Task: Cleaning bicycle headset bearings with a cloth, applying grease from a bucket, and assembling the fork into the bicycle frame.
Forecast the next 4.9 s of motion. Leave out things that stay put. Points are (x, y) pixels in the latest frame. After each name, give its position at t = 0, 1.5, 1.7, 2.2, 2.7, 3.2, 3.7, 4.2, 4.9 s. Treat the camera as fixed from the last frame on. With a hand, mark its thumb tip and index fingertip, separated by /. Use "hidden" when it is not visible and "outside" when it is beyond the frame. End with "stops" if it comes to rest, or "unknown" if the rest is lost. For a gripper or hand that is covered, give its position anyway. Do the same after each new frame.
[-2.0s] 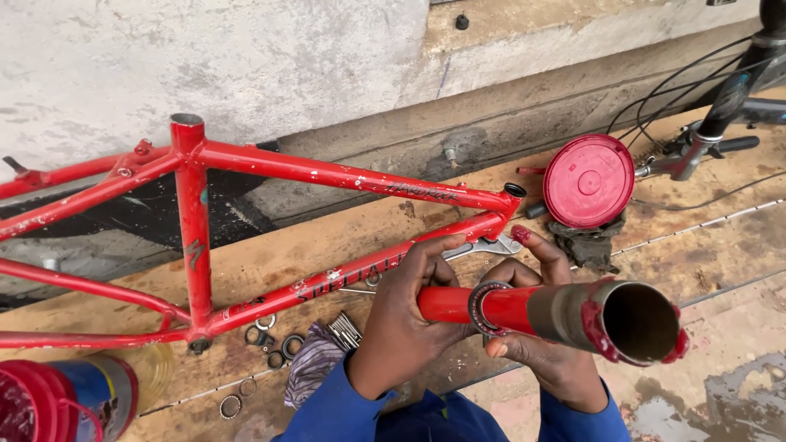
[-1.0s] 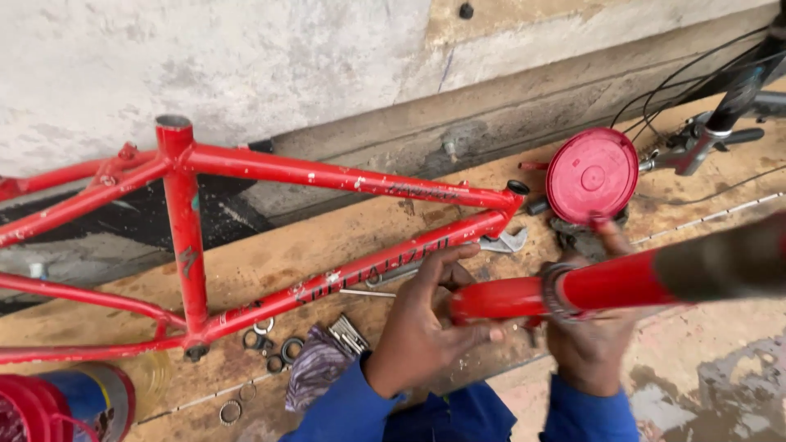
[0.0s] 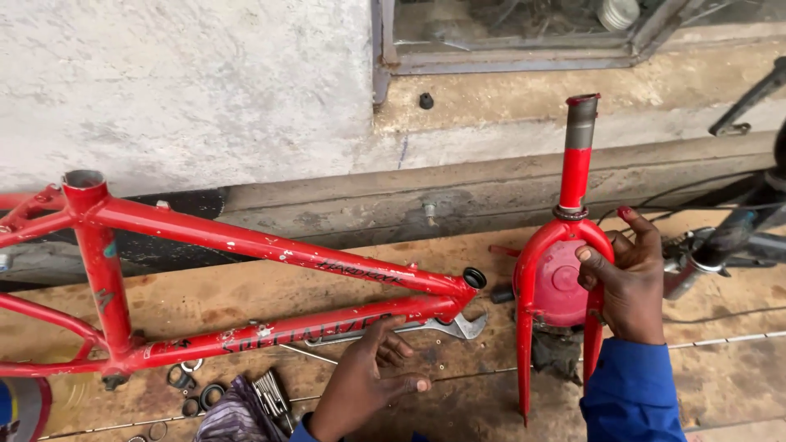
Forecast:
red bicycle fork: (567, 233) (477, 363) (477, 368) (483, 361) (509, 363) (521, 370) (517, 367) (534, 369) (535, 368)
left hand: (429, 385)/(405, 321) (527, 397)/(525, 353) (529, 402)/(514, 371) (531, 404)/(496, 379) (542, 407)/(532, 349) (556, 422)/(540, 361) (556, 415)/(536, 362) (572, 424)/(546, 350) (573, 417)/(543, 350)
right hand: (582, 253)/(619, 215) outside/(451, 298) outside/(420, 325) outside/(449, 395) unknown

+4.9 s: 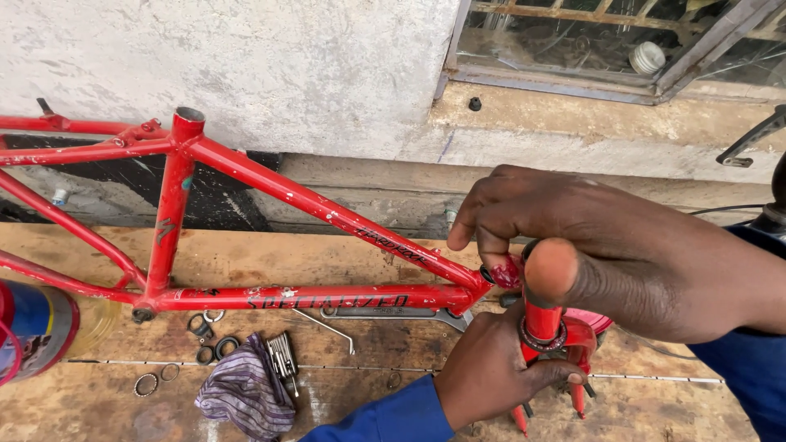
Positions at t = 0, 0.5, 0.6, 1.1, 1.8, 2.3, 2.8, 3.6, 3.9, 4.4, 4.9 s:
red bicycle fork: (544, 338) (544, 336) (544, 335) (604, 260) (590, 234) (594, 229) stops
left hand: (578, 367)/(554, 320) (581, 367)/(557, 312) (581, 366)/(560, 311) (633, 279)/(627, 274) (612, 250)/(590, 214) (358, 259)/(346, 251) (377, 328)/(372, 286) (376, 321)/(374, 288) (378, 321)/(377, 282) (377, 321)/(377, 289) (376, 313)/(380, 285)
right hand: (541, 253)/(471, 263) (605, 246)/(556, 279) (702, 296)/(600, 271) outside/(768, 368) outside/(695, 384) (613, 324)/(561, 315) (556, 290)/(501, 276) (545, 287)/(494, 285) (510, 295)/(514, 279) (456, 307)/(497, 272) (503, 289)/(502, 265)

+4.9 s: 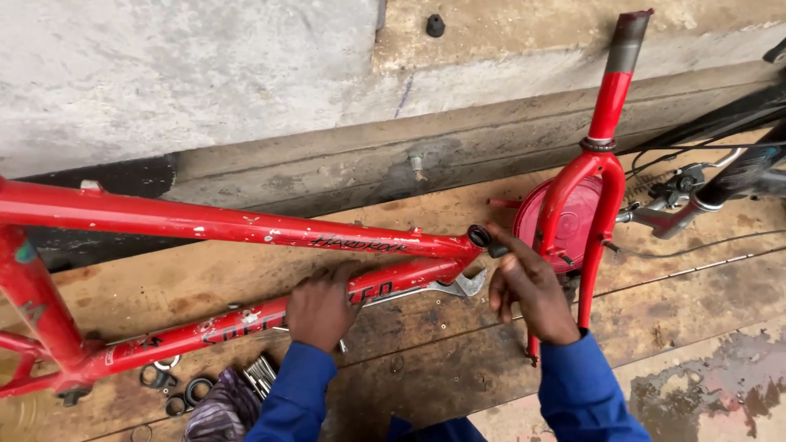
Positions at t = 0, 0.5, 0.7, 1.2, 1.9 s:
right hand: (501, 261)/(491, 226) (556, 246)/(488, 235) (573, 260)/(508, 243) (523, 242)/(486, 237) (536, 250)/(480, 234)

